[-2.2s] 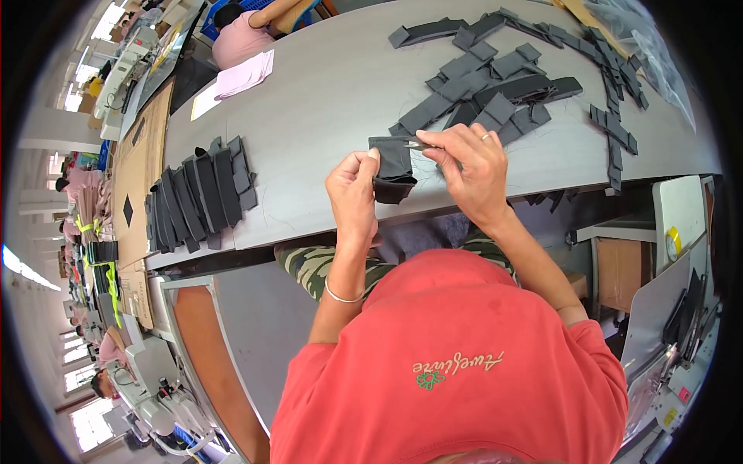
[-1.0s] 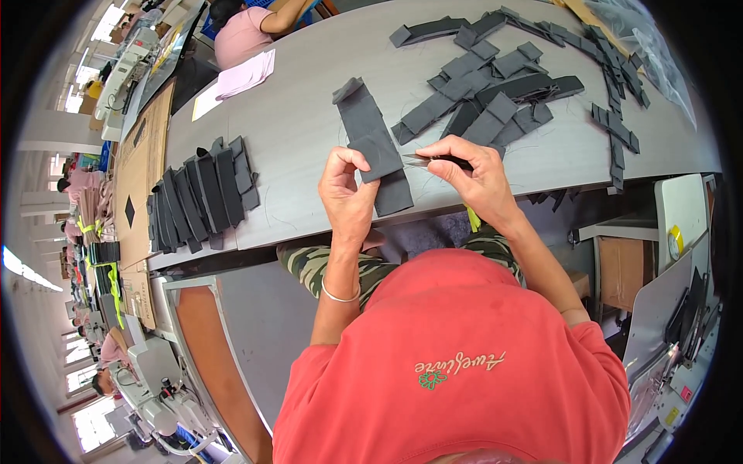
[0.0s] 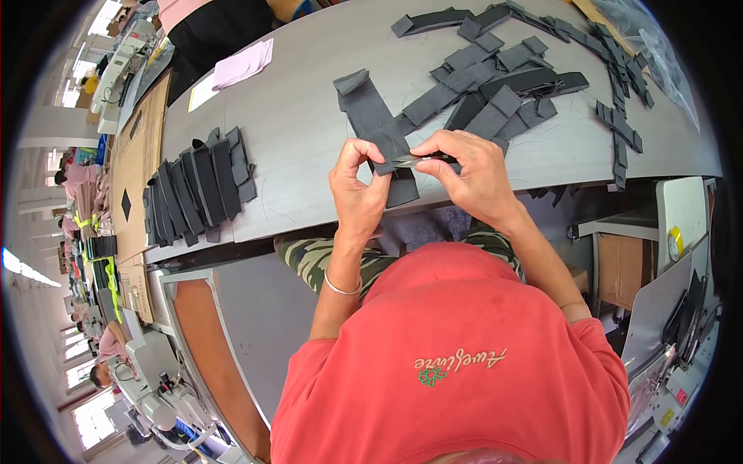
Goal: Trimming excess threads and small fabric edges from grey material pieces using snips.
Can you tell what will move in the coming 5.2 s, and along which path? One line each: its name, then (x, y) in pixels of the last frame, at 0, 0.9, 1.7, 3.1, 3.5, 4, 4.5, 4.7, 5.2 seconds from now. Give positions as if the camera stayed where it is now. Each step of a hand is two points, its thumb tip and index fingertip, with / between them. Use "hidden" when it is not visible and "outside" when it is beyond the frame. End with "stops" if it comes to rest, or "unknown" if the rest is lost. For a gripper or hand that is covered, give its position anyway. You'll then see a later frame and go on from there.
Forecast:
thread snips with yellow ribbon: (423, 159) (429, 180) (432, 141) (437, 142) (427, 165) (426, 160) (491, 92) (451, 146) (419, 151)
grey and black fabric strap: (378, 139) (397, 145) (394, 130) (404, 141) (418, 146) (404, 137) (399, 137) (396, 142) (407, 129)
left hand: (386, 164)/(377, 159) (382, 156)/(386, 145) (385, 155)/(380, 141) (396, 166)/(391, 154) (412, 172)/(410, 158) (409, 172)/(403, 155) (400, 169)/(392, 155) (397, 174)/(389, 159) (405, 170)/(402, 156)
right hand: (420, 163)/(423, 154) (421, 184)/(414, 175) (430, 146)/(425, 132) (427, 152)/(429, 137) (427, 156)/(421, 147) (420, 156)/(410, 145) (467, 99)/(465, 117) (428, 143)/(434, 148) (408, 152)/(419, 150)

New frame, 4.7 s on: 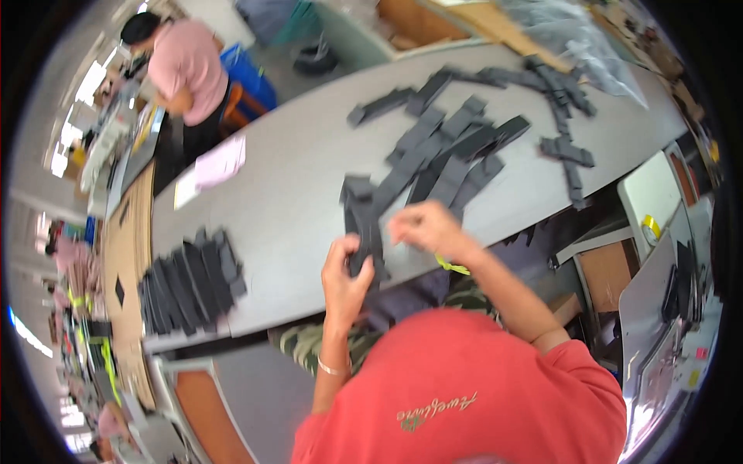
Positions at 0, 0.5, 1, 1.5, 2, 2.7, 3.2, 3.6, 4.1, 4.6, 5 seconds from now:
thread snips with yellow ribbon: (412, 225) (386, 235) (401, 262) (392, 222) (392, 217) (420, 244) (412, 252) (398, 216) (394, 241) (398, 237) (418, 254)
grey and black fabric strap: (365, 230) (372, 216) (375, 218) (363, 217) (366, 217) (348, 215) (348, 223) (372, 214) (367, 238) (369, 256) (376, 256)
left hand: (370, 258)/(360, 246) (376, 253)/(372, 241) (376, 248)/(369, 235) (367, 241)/(359, 226) (371, 242)/(362, 223) (353, 247)/(343, 226) (338, 255)/(336, 233) (386, 259)/(380, 240) (364, 232)/(345, 213) (373, 246)/(362, 230) (378, 245)/(366, 236)
right hand: (391, 227)/(398, 229) (376, 237)/(385, 234) (387, 274)/(391, 269) (391, 229)/(386, 215) (389, 220)/(386, 212) (423, 245)/(401, 241) (392, 265)/(395, 262) (383, 226)/(381, 199) (373, 250)/(368, 225) (395, 246)/(393, 230) (416, 257)/(410, 248)

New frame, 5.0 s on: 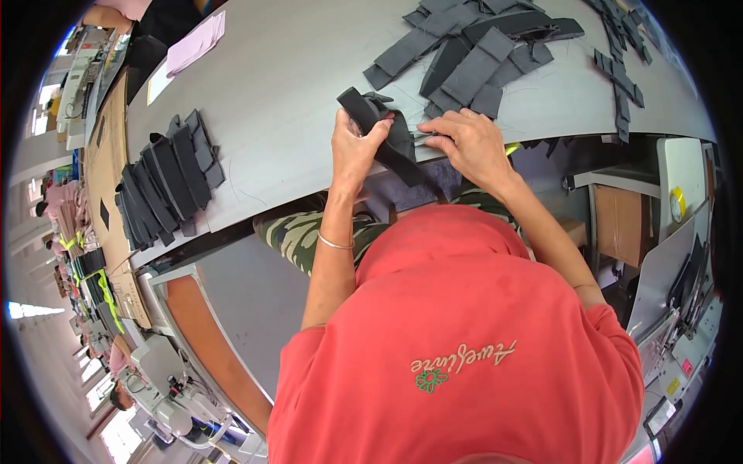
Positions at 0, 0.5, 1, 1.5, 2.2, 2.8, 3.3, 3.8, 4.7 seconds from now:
thread snips with yellow ribbon: (434, 137) (430, 140) (442, 124) (429, 143) (418, 147) (411, 146) (413, 154) (420, 144) (488, 106)
grey and black fabric strap: (381, 135) (382, 137) (382, 138) (382, 138) (379, 141) (378, 142) (349, 143) (268, 140) hidden
left hand: (385, 120)/(370, 109) (387, 122)/(369, 114) (388, 123)/(368, 118) (388, 122)/(369, 116) (381, 127)/(366, 116) (374, 128)/(363, 114) (330, 137)/(334, 121) (257, 127)/(239, 114) (365, 96)/(367, 82)
right hand: (431, 140)/(426, 128) (426, 144)/(423, 136) (434, 126)/(428, 118) (428, 142)/(422, 136) (415, 146)/(418, 141) (406, 143)/(408, 138) (398, 170)/(388, 143) (425, 146)/(406, 133) (474, 101)/(470, 97)

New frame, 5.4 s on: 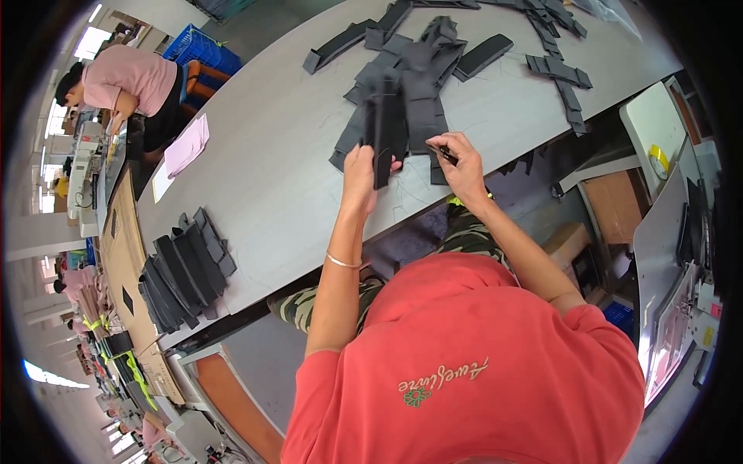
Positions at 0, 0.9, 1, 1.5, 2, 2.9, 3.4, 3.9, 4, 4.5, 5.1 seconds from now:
thread snips with yellow ribbon: (443, 153) (362, 140) (361, 140) (350, 156) (342, 148) (338, 156) (342, 161) (373, 165) (374, 169) (377, 191) (414, 192)
grey and black fabric strap: (384, 128) (330, 182) (330, 183) (332, 184) (326, 185) (320, 193) (317, 200) (359, 211) (361, 215) (375, 238) (372, 220)
grey segmented fabric strip: (421, 102) (386, 141) stops
left hand: (372, 148)/(384, 148) (341, 195)/(341, 185) (341, 196)/(341, 185) (341, 201)/(340, 187) (336, 201)/(340, 191) (318, 207)/(327, 201) (286, 199)/(316, 178) (332, 206)/(364, 194) (335, 210)/(364, 196) (357, 218)/(373, 214) (345, 213)/(372, 209)
right hand: (438, 155)/(432, 141) (358, 145)/(351, 133) (356, 145)/(350, 133) (344, 159)/(341, 152) (338, 152)/(334, 144) (333, 171)/(334, 167) (333, 183)/(327, 147) (359, 173)/(349, 157) (361, 174)/(350, 163) (370, 194)/(355, 186) (407, 194)/(400, 181)

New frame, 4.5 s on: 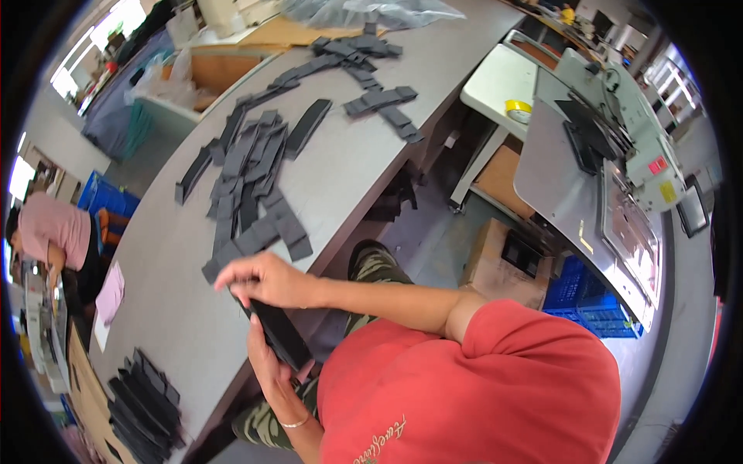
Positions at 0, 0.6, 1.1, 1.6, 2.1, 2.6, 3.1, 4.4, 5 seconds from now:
thread snips with yellow ribbon: (244, 282) (274, 270) (265, 258) (267, 310) (264, 304) (269, 298) (272, 293) (280, 274) (273, 311)
grey and black fabric strap: (273, 325) (259, 309) (252, 316) (235, 320) (222, 321) (219, 323) (218, 324) (213, 334) (214, 331)
left hand: (247, 312)/(264, 305) (234, 311)/(256, 300) (231, 321)/(250, 309) (217, 324)/(230, 310) (213, 328)/(215, 315) (206, 332)/(212, 320) (206, 330)/(207, 318) (204, 332)/(202, 326) (210, 328)/(207, 325)
right hand: (239, 286)/(224, 284) (268, 274)/(260, 266) (259, 266)/(253, 260) (269, 316)/(259, 309) (264, 310)/(257, 302) (271, 305)/(261, 298) (263, 315)/(260, 302) (263, 287)/(260, 287) (271, 313)/(266, 307)

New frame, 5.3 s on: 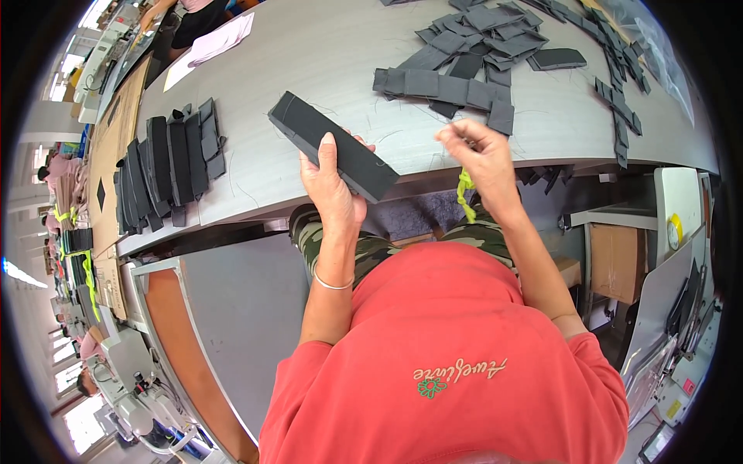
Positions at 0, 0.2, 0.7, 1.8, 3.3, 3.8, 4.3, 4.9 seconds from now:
thread snips with yellow ribbon: (467, 144) (425, 173) (468, 82) (395, 153) (443, 87) (430, 130) (416, 136) (419, 143)
grey and black fabric strap: (334, 146) (343, 141) (391, 128) (334, 120) (394, 131) (375, 142) (381, 143) (387, 148)
left hand: (328, 134)/(330, 129) (347, 134)/(343, 126) (307, 159)/(338, 138) (371, 146)/(369, 125) (379, 186)/(390, 154) (370, 166)/(372, 144) (375, 170)/(378, 150) (376, 178)/(382, 151)
right hand: (442, 139)/(439, 139) (396, 177)/(400, 171) (444, 90)/(440, 89) (399, 154)/(385, 142) (410, 96)/(427, 116) (421, 133)/(416, 121) (414, 138)/(414, 130) (420, 140)/(417, 135)

